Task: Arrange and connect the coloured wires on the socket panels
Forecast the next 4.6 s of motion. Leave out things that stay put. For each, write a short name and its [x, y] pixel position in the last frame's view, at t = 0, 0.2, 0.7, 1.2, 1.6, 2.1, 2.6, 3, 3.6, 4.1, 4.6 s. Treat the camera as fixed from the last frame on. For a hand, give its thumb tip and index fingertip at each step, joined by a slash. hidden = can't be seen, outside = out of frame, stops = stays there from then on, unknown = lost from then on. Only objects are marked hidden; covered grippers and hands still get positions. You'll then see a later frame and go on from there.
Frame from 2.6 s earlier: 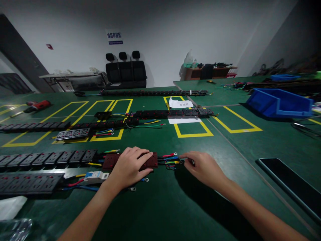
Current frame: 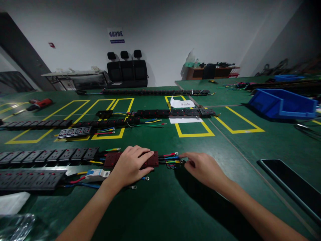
dark red socket panel: [131, 160] [132, 160] [132, 160] [131, 160] [131, 160] [134, 157] [133, 156] [133, 155] [134, 153] stops
bundle of coloured wires with ring terminals: [171, 159] [171, 160] [171, 159] [170, 160] [170, 159] [174, 153] [173, 158] [172, 159] [173, 156] [173, 157] [178, 157]
left hand: [151, 168]/[154, 153] [151, 168]/[154, 153] [151, 168]/[154, 153] [150, 169]/[154, 153] [149, 168]/[154, 153] [152, 164]/[154, 150] [152, 162]/[156, 149] [149, 161]/[152, 146] [145, 156]/[151, 150] [145, 156]/[152, 151] [146, 156]/[155, 152]
right hand: [189, 163]/[179, 159] [189, 163]/[179, 158] [189, 164]/[177, 153] [181, 165]/[182, 163] [182, 163]/[181, 160] [182, 155]/[182, 154] [181, 158]/[178, 154] [181, 157]/[178, 157] [182, 156]/[179, 154] [181, 157]/[178, 155] [185, 160]/[184, 161]

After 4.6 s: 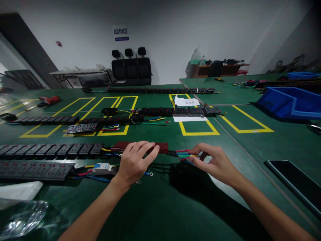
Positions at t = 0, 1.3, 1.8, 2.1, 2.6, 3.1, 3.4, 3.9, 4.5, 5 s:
dark red socket panel: [140, 149] [132, 151] stops
bundle of coloured wires with ring terminals: [182, 154] [174, 154] stops
right hand: [189, 157]/[188, 158] [186, 155]/[182, 151] [186, 162]/[177, 159] [183, 163]/[175, 154] [183, 164]/[177, 165] [178, 167]/[172, 146] [179, 168]/[173, 160] [178, 169]/[172, 168] [182, 167]/[171, 163] [183, 158]/[182, 152]

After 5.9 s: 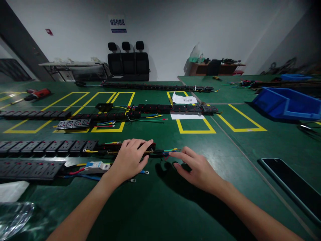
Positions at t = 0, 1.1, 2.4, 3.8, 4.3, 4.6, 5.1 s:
right hand: [178, 164]/[169, 156] [176, 168]/[168, 159] [177, 161]/[176, 163] [177, 161]/[176, 159] [180, 161]/[180, 164] stops

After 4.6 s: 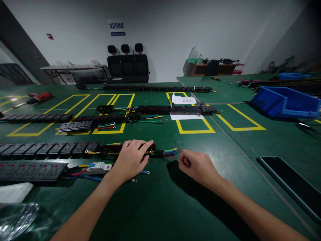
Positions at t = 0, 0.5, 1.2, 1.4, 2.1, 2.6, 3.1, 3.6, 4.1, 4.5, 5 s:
right hand: [182, 161]/[183, 164] [178, 159]/[182, 164] [179, 161]/[182, 165] [178, 161]/[181, 166] [178, 158]/[180, 162] [179, 158]/[177, 153] [177, 162]/[174, 150] [179, 156]/[179, 150] [181, 154]/[179, 152] [182, 155]/[178, 154] [180, 158]/[175, 156]

